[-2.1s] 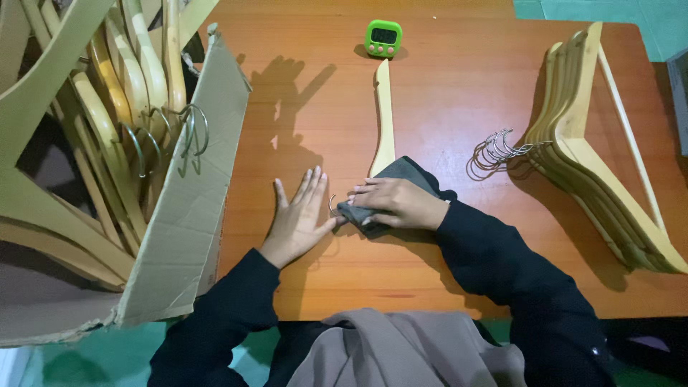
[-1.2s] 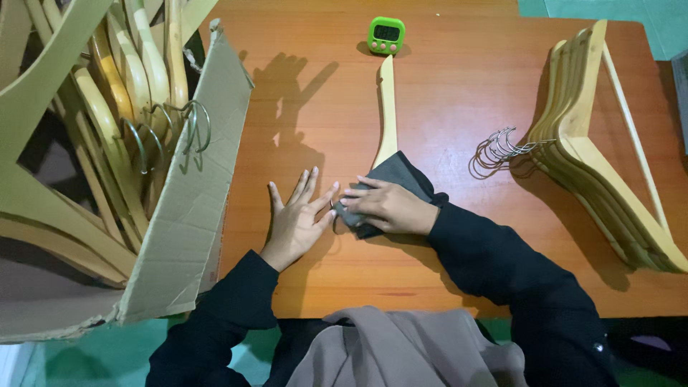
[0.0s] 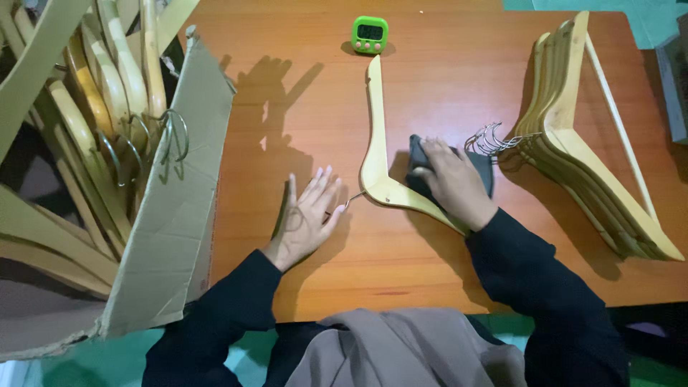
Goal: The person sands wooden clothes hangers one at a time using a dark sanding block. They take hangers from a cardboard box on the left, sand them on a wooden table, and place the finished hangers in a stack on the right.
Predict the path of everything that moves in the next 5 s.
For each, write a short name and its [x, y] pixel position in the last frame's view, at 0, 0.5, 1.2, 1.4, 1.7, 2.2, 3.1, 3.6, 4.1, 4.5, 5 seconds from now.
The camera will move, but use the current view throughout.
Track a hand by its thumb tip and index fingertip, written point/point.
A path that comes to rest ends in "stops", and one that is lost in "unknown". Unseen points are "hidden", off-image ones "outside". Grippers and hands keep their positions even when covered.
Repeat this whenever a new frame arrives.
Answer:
wooden hanger with metal hook: [377, 183] [381, 182] [369, 198] [387, 192] [440, 170] [577, 122] [597, 101] [627, 106] [503, 116] stops
left hand: [340, 209]/[335, 180] [355, 197]/[356, 177] [333, 215]/[335, 199] [350, 215]/[345, 190] [384, 193]/[381, 163] [481, 154]/[465, 105] [496, 146]/[475, 100] [516, 155]/[496, 99] [451, 166]/[424, 113] [412, 192]/[390, 128] [301, 140]/[250, 85]
right hand: [419, 172]/[425, 142] [398, 195]/[418, 143] [397, 230]/[406, 203] [417, 227]/[426, 196] [453, 211]/[466, 182] [547, 177]/[573, 153] [556, 168]/[585, 141] [570, 171]/[604, 141] [485, 177]/[508, 138] [436, 163]/[457, 110] [318, 142]/[337, 70]

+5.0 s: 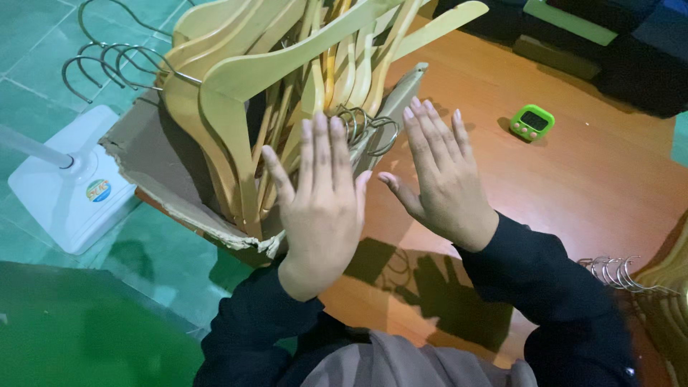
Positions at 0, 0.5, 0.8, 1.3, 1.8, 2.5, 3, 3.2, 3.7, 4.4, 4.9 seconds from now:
dark gray sanding pad: [517, 220] [517, 220] [517, 220] [517, 220] [517, 220] [517, 220] [517, 220] [517, 220] [517, 220] [517, 220] [490, 176]
pale wooden hanger with metal hook: [361, 84] [361, 84] [361, 84] [361, 84] [221, 95] [215, 89] [250, 89] [312, 93] [515, 138] [405, 176] [402, 200]
left hand: [366, 172]/[331, 120] [316, 156]/[289, 120] [307, 150]/[264, 115] [267, 147]/[228, 114] [268, 173]/[269, 118] [241, 167]/[252, 127] [270, 158]/[219, 119] [313, 157]/[272, 112] [394, 129]/[417, 88] [350, 189]/[360, 165] [354, 210]/[366, 181]
right hand: [381, 175]/[410, 111] [356, 161]/[342, 148] [347, 160]/[325, 150] [310, 164]/[293, 143] [287, 168]/[267, 109] [277, 161]/[259, 104] [305, 159]/[305, 99] [370, 187]/[379, 123] [529, 243]/[597, 204] [434, 235]/[455, 187] [486, 199]/[492, 184]

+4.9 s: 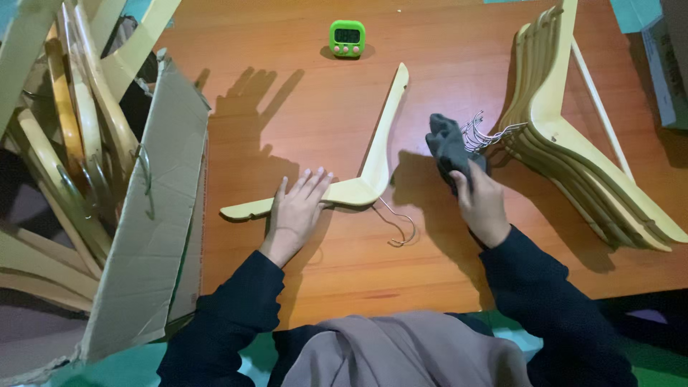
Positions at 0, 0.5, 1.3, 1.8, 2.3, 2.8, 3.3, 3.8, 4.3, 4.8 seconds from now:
dark gray sanding pad: [453, 153] [377, 218] [391, 196] [395, 211] [390, 213] [390, 221] [406, 204] [411, 202] [403, 207] [394, 217]
pale wooden hanger with metal hook: [369, 188] [378, 203] [366, 220] [366, 222] [366, 220] [367, 221] [371, 225] stops
left hand: [322, 205]/[329, 173] [331, 222]/[335, 198] [336, 228]/[342, 204] [336, 232]/[343, 207] [336, 229]/[345, 197] [336, 231]/[347, 203] stops
right hand: [452, 176]/[457, 161] [355, 247]/[353, 205] [380, 199]/[377, 179] [383, 215]/[383, 194] [367, 222]/[363, 201] [367, 234]/[354, 206] [380, 211]/[375, 185] [385, 203]/[384, 182] [378, 209]/[375, 172] [373, 223]/[365, 192]

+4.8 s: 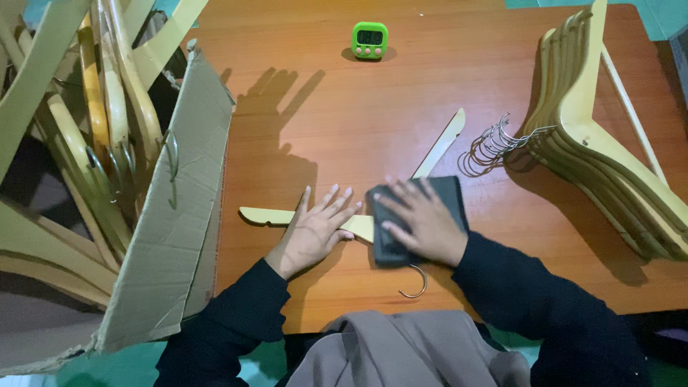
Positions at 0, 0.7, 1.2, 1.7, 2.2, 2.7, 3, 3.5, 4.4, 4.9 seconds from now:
dark gray sanding pad: [417, 219] [424, 207] [417, 230] [435, 204] [419, 214] [412, 220] [436, 194] [420, 207] [430, 195] [431, 199]
pale wooden hanger with metal hook: [383, 230] [379, 232] [380, 244] [372, 227] [362, 222] [359, 220] [360, 217] [356, 220] [348, 220] [348, 220]
left hand: [352, 237]/[359, 203] [341, 229]/[357, 208] [372, 260]/[363, 211] [362, 245]/[358, 204] [357, 240]/[352, 198] [357, 237]/[358, 199] [351, 235]/[352, 199] [364, 241]/[348, 200] [359, 240]/[348, 198] [357, 240]/[347, 199]
right hand: [389, 225]/[380, 194] [395, 212]/[393, 191] [384, 236]/[389, 215] [404, 203]/[410, 175] [398, 224]/[380, 195] [391, 233]/[370, 207] [414, 198]/[398, 170] [397, 220]/[374, 195] [410, 200]/[392, 175] [407, 206]/[393, 180]

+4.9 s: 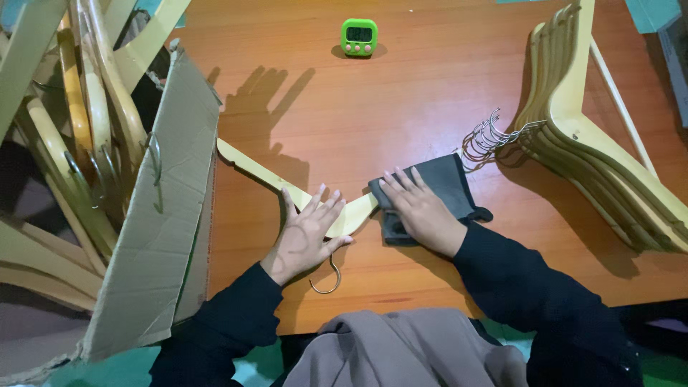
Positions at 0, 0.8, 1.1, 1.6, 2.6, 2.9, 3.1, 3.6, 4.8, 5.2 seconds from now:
dark gray sanding pad: [425, 198] [420, 198] [463, 181] [452, 183] [445, 189] [419, 197] [439, 191] [408, 213] [414, 212] [426, 206]
pale wooden hanger with metal hook: [342, 220] [336, 212] [336, 212] [330, 213] [331, 214] [322, 217] [318, 217] [346, 231] [381, 212] [411, 208]
left hand: [351, 241]/[341, 199] [346, 233]/[335, 191] [342, 231]/[335, 191] [340, 228]/[329, 192] [343, 228]/[329, 191] [339, 229]/[326, 185] [309, 236]/[317, 192] [342, 254]/[344, 207] [321, 213]/[318, 185] [336, 222]/[329, 206]
right hand: [402, 205]/[387, 180] [402, 203]/[385, 178] [435, 164]/[439, 143] [430, 171]/[425, 150] [422, 182]/[416, 163] [401, 209]/[379, 183] [413, 191]/[402, 166] [385, 232]/[364, 208] [386, 224]/[375, 197] [392, 213]/[388, 185]

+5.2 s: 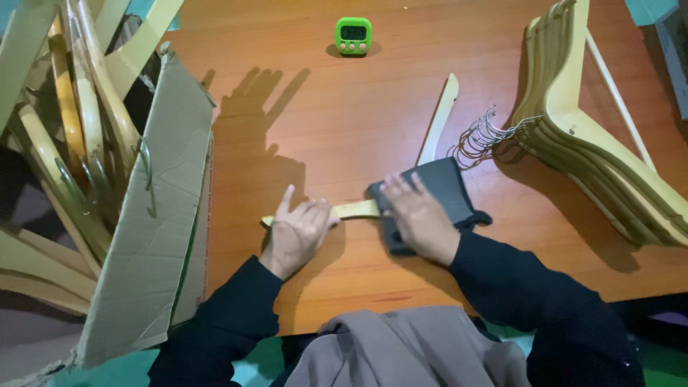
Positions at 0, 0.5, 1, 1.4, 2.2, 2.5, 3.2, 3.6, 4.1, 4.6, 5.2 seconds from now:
dark gray sanding pad: [424, 204] [433, 194] [409, 210] [444, 190] [442, 196] [402, 214] [399, 219] [405, 206] [387, 207] [379, 215] [382, 216]
pale wooden hanger with metal hook: [409, 206] [435, 190] [453, 183] [453, 183] [451, 183] [456, 181] stops
left hand: [333, 222]/[326, 206] [330, 220]/[328, 200] [344, 230]/[343, 212] [327, 232]/[326, 201] [315, 230]/[321, 197] [310, 230]/[321, 197] [305, 223]/[313, 197] stops
right hand: [389, 212]/[385, 185] [401, 194]/[396, 170] [377, 227]/[366, 201] [414, 185]/[412, 163] [408, 192]/[407, 168] [378, 233]/[360, 209] [378, 241]/[351, 222] [372, 220]/[360, 189] [357, 222]/[344, 193] [361, 232]/[331, 214] [368, 232]/[336, 217]

